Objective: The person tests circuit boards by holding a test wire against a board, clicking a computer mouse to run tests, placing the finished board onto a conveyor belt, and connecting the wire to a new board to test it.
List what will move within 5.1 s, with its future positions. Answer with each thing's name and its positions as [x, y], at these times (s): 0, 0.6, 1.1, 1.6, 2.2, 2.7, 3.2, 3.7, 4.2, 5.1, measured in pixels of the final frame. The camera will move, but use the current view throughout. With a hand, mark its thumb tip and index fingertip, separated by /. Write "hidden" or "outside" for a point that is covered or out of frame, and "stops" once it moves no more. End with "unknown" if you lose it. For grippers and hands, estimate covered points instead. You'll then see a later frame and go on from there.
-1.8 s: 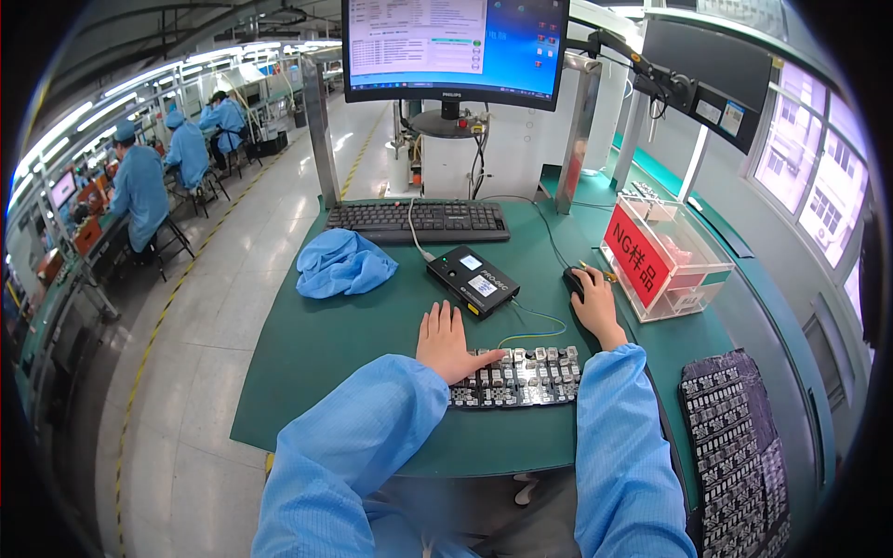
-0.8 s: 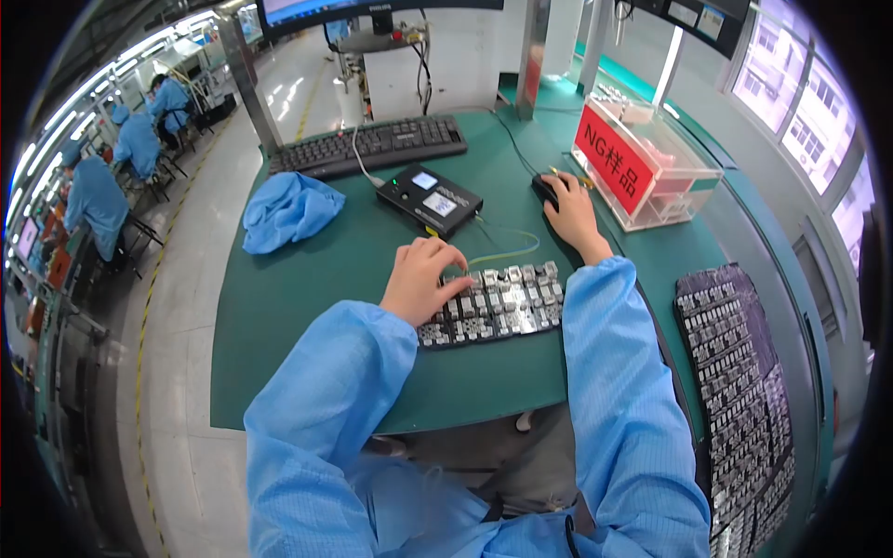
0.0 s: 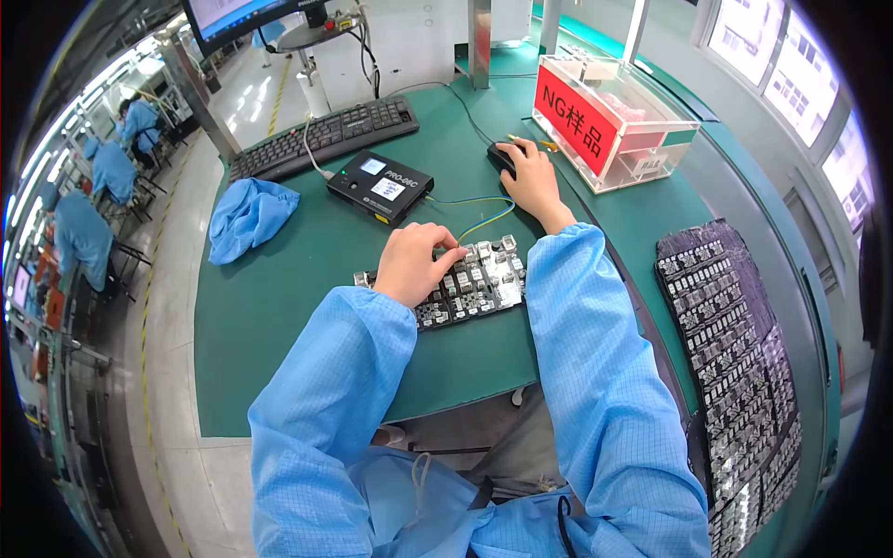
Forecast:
left hand: [463, 253]/[450, 251] [464, 253]/[449, 252] [463, 252]/[448, 253] [465, 258]/[448, 256] [467, 258]/[450, 238] [465, 257]/[445, 230] [465, 257]/[443, 226] [465, 257]/[438, 220] stops

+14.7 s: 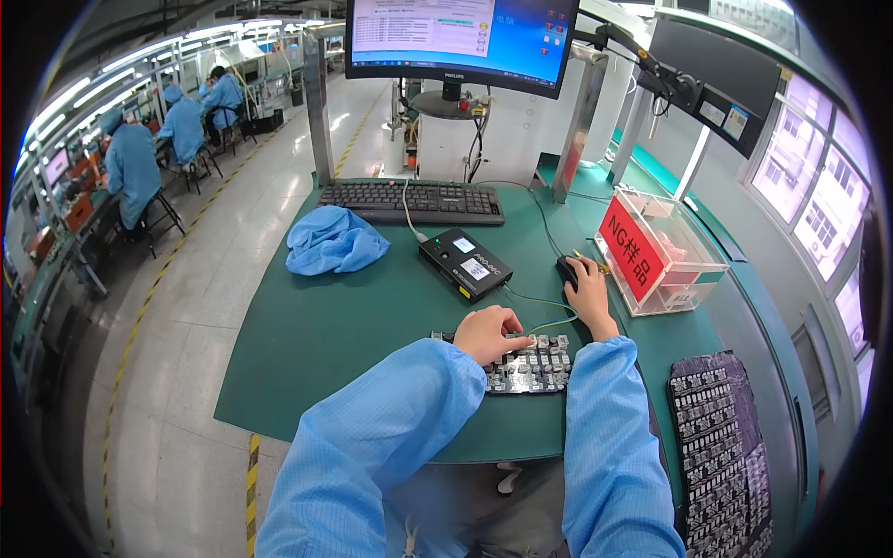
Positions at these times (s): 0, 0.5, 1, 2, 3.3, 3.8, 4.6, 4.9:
thin yellow-green test wire: [572, 310] [572, 309] [572, 309] [573, 310] [574, 310] [586, 302] stops
left hand: [529, 344]/[511, 336] [529, 343]/[512, 336] [528, 344]/[512, 336] [529, 345]/[512, 336] [530, 343]/[516, 337] [560, 338]/[546, 334] stops

